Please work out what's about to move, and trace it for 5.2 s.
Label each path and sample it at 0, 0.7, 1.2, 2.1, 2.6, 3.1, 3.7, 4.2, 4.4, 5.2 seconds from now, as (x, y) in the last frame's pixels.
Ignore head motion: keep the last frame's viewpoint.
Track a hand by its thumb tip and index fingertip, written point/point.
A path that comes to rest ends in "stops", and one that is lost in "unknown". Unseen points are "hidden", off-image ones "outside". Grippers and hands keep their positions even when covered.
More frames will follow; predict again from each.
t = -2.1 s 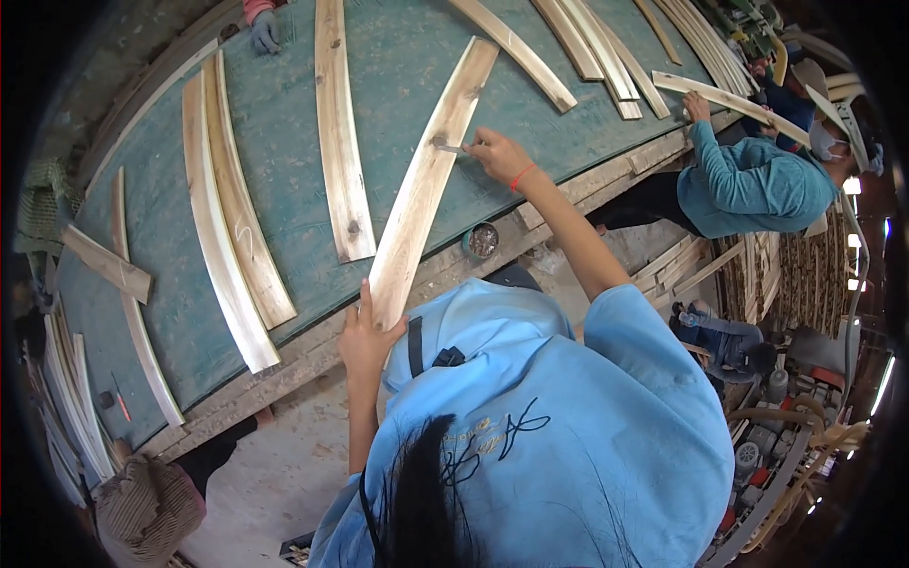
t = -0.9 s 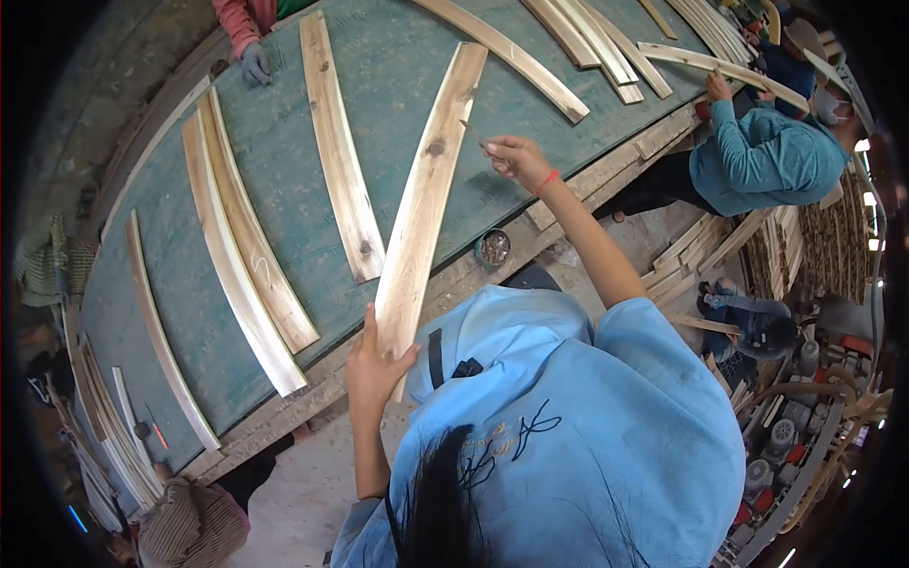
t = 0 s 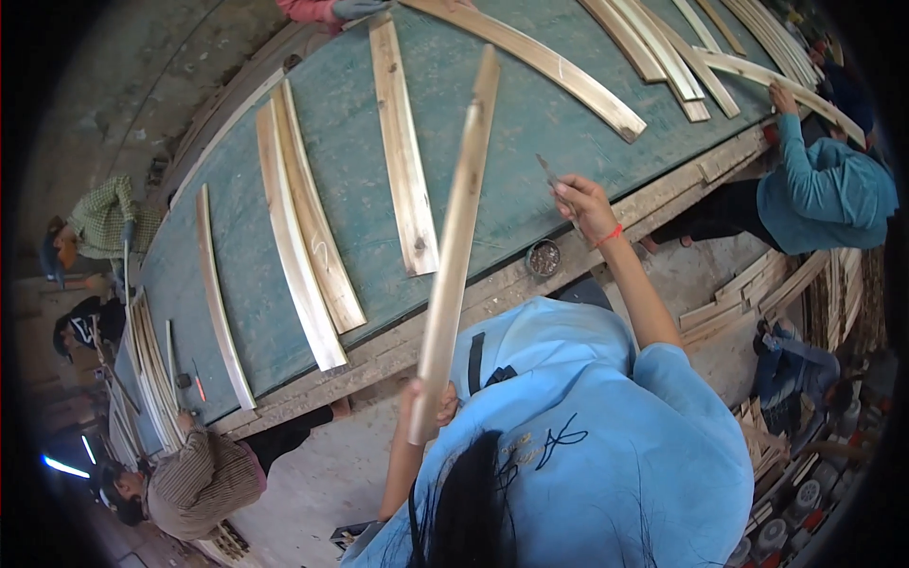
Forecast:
knotty wooden slat: (462, 227) (322, 212) (330, 232) stops
knotty wooden slat: (401, 146) (401, 146) (400, 147) (413, 239) (414, 237) (414, 238) (413, 238) (412, 238) (410, 238) (383, 254)
small metal putty knife: (552, 180) (558, 191) (519, 187) (432, 189) (437, 173) (437, 175) (431, 184) (433, 199) (466, 236) (506, 216)
left hand: (415, 385)/(443, 358) (364, 318)/(335, 307) (439, 241)/(395, 235) (454, 396)/(401, 373) (455, 393)/(401, 371) (453, 394)/(400, 370) (452, 394)/(400, 371) (451, 392)/(399, 370) (448, 394)/(400, 369) (367, 322)/(419, 273)
right hand: (559, 185)/(553, 188) (568, 200)/(562, 200) (525, 191)/(522, 188) (446, 189)/(435, 184) (446, 177)/(437, 171) (445, 177)/(437, 172) (440, 184)/(434, 178) (442, 201)/(437, 195) (472, 231)/(466, 232) (520, 218)/(508, 214)

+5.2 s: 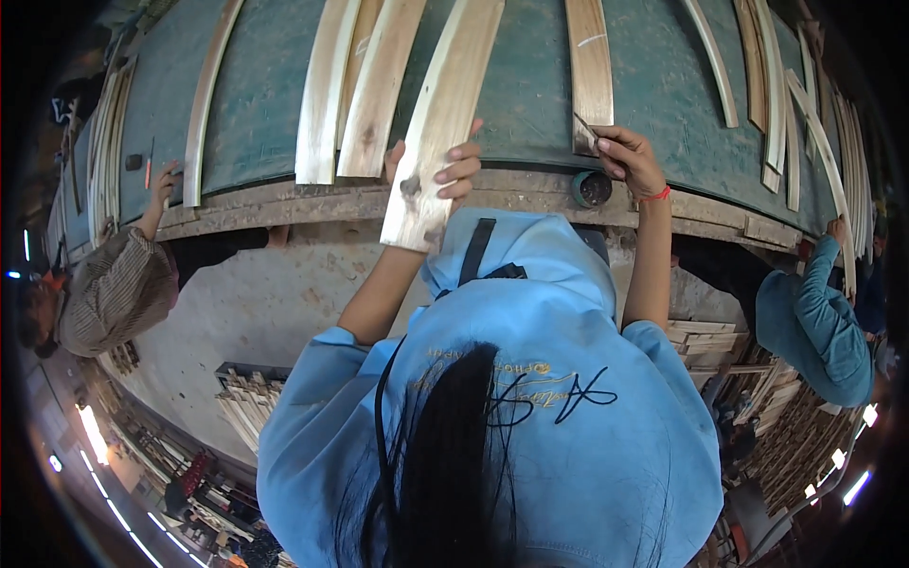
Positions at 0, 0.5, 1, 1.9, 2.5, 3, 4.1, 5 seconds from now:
knotty wooden slat: (452, 88) (469, 75) (485, 73) (480, 80) (464, 66) (430, 33) (444, 11) (444, 11)
wooden slat with chalk mark: (588, 35) (588, 35) (588, 35) (588, 35) (588, 35) (588, 35) (588, 35) (508, 17)
small metal putty knife: (589, 132) (515, 154) (483, 169) (489, 186) (514, 263) (588, 234) (616, 205) (614, 206)
left hand: (400, 146)/(483, 127) (423, 121)/(496, 103) (435, 117)/(505, 100) (430, 117)/(502, 98) (412, 123)/(482, 109) (442, 126)/(402, 99) (568, 128)/(550, 105) (505, 64)/(545, 75)
right hand: (601, 143)/(591, 132) (538, 168)/(526, 150) (515, 180)/(496, 167) (515, 180)/(500, 167) (545, 259)/(525, 253) (607, 246)/(598, 231) (620, 218)/(621, 212) (616, 215)/(618, 206)

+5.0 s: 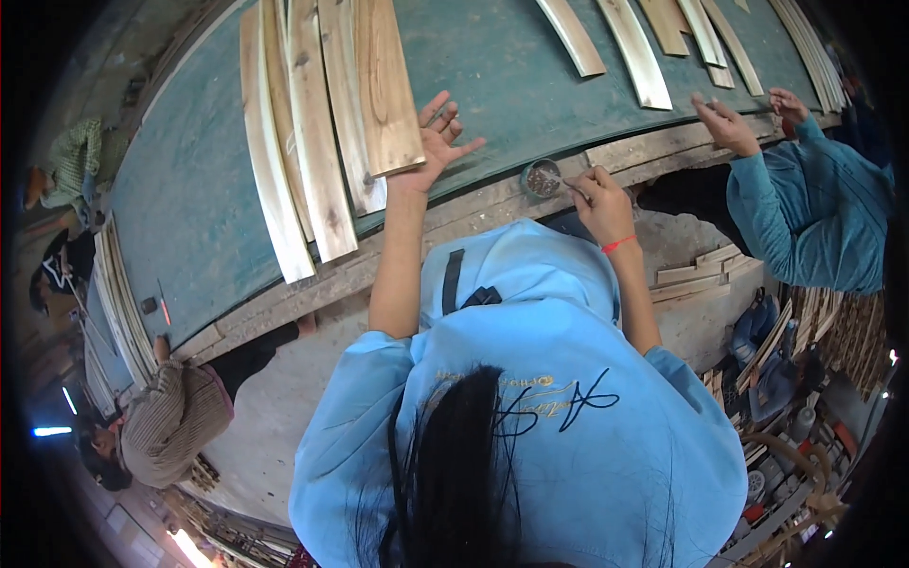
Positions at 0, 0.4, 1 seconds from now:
wooden slat with chalk mark: (384, 64) (363, 80) (322, 70)
left hand: (402, 109)/(446, 97) (346, 139)/(400, 110) (282, 110)/(324, 53)

